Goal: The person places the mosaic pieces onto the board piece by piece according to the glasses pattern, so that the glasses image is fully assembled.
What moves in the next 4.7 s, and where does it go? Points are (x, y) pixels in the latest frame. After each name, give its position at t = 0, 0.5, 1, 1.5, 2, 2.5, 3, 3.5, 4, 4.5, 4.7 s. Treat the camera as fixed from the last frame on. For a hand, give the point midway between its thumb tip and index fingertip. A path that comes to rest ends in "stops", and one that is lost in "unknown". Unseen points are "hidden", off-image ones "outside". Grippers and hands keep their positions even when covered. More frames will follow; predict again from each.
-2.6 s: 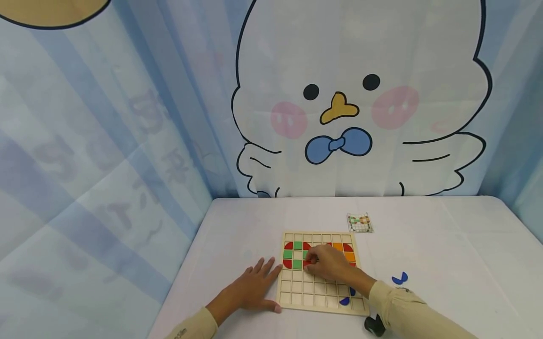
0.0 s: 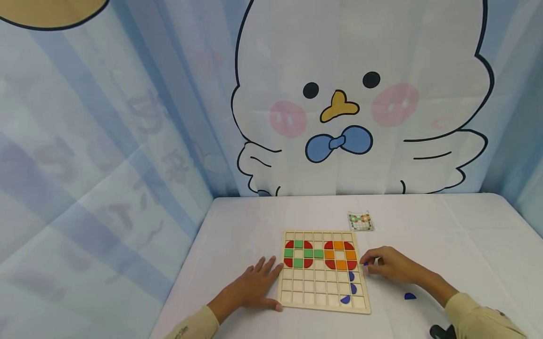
blue semicircle mosaic piece: (367, 265) (328, 264) (301, 270) (290, 271) stops
right hand: (361, 266) (326, 266) (301, 272) (288, 273) (290, 272) (293, 270) (340, 265) (391, 270) (400, 274) (403, 275) (406, 278)

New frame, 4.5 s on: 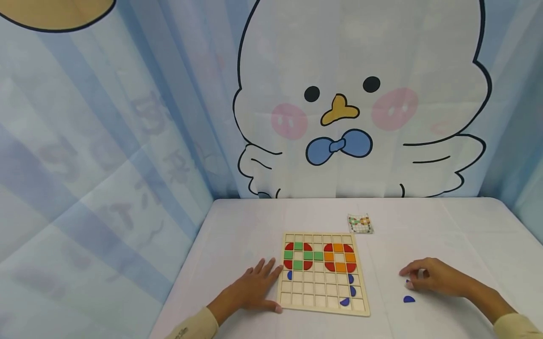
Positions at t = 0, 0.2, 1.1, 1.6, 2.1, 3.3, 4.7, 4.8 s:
blue semicircle mosaic piece: (408, 281) (409, 281) (398, 273) (360, 271) (322, 274) (289, 285) stops
right hand: (402, 278) (405, 281) (393, 276) (356, 273) (322, 276) (289, 284) (356, 283) (368, 285)

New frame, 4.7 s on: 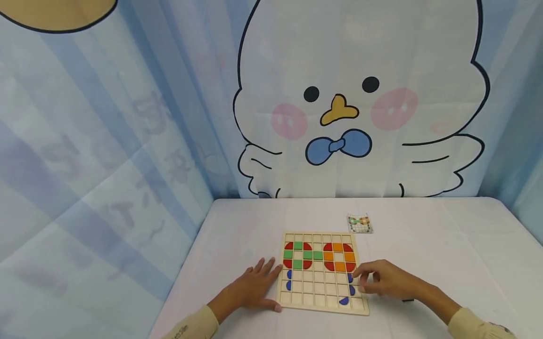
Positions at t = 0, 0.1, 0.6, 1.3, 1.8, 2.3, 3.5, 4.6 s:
blue semicircle mosaic piece: (407, 299) (407, 299) (407, 298) (407, 298) (398, 292) (407, 301) (347, 283) (296, 295)
right hand: (355, 282) (367, 284) (402, 295) (402, 297) (391, 294) (404, 301) (346, 284) (294, 296)

